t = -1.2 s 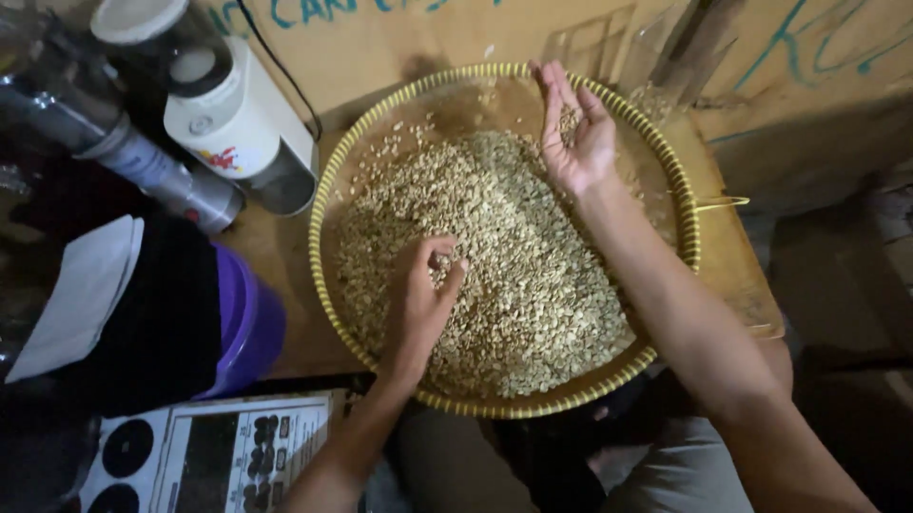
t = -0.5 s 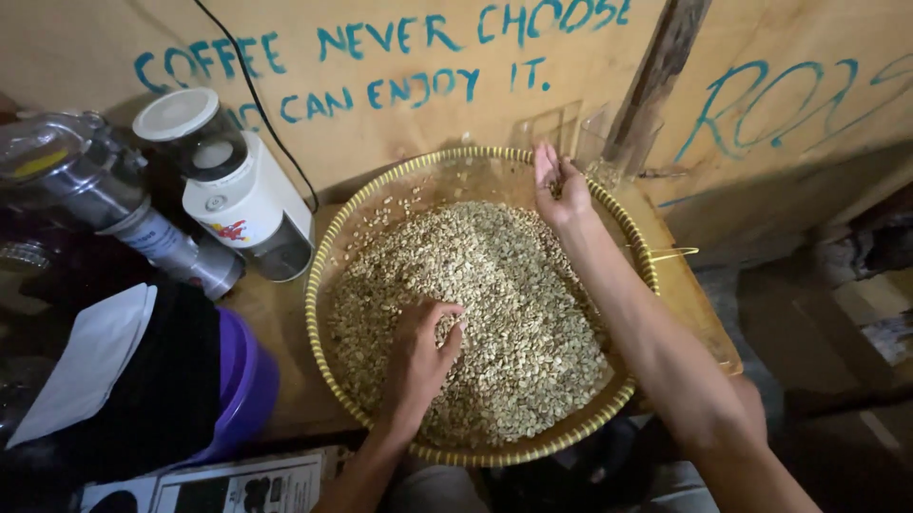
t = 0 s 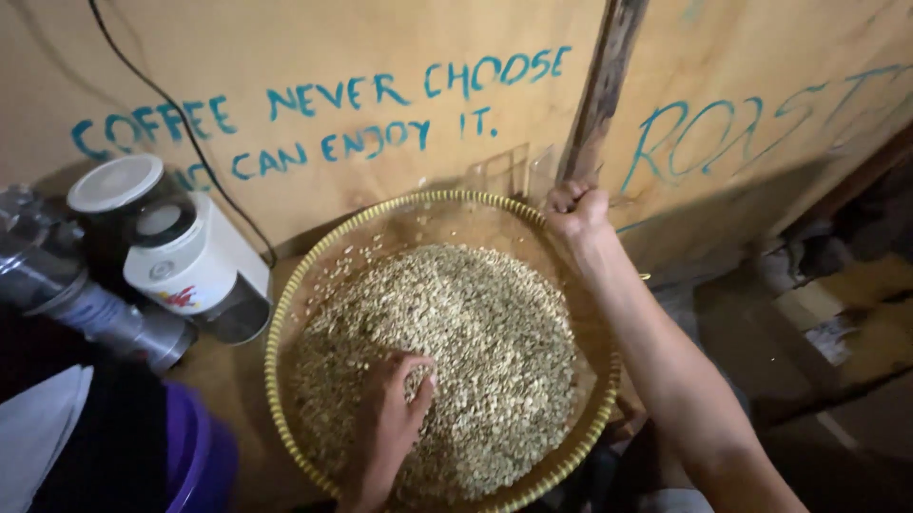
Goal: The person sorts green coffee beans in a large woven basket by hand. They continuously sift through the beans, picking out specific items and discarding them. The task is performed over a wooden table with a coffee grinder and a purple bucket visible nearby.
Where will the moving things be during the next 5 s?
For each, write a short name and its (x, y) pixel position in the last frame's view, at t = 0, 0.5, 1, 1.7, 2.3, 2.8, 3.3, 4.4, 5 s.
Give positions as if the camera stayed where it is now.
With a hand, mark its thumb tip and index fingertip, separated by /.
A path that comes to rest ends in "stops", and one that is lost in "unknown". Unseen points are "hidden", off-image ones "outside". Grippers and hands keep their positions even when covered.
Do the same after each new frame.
left hand: (429, 382)/(428, 366) (434, 389)/(430, 375) (431, 391)/(435, 376) (432, 388)/(436, 378) (433, 382)/(432, 377) (428, 385)/(431, 379) (430, 399)/(433, 378) (364, 367)/(360, 347) (511, 365)/(460, 311)
right hand: (581, 178)/(591, 187) (615, 79)/(601, 113) (613, 80)/(606, 113) (610, 84)/(601, 117) (596, 99)/(575, 103) (590, 100)/(566, 111) (551, 136)/(549, 120) (453, 401)/(437, 392) (497, 331)/(485, 313)

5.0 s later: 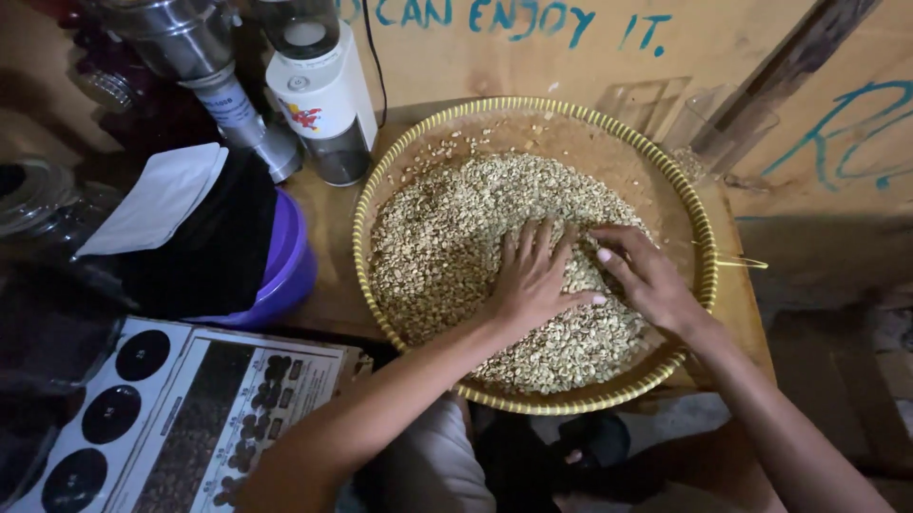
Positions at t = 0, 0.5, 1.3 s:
left hand: (606, 291)/(570, 224) (549, 229)/(580, 204) (491, 174)/(510, 181)
right hand: (602, 256)/(593, 236) (587, 245)/(584, 223) (585, 222)/(581, 212)

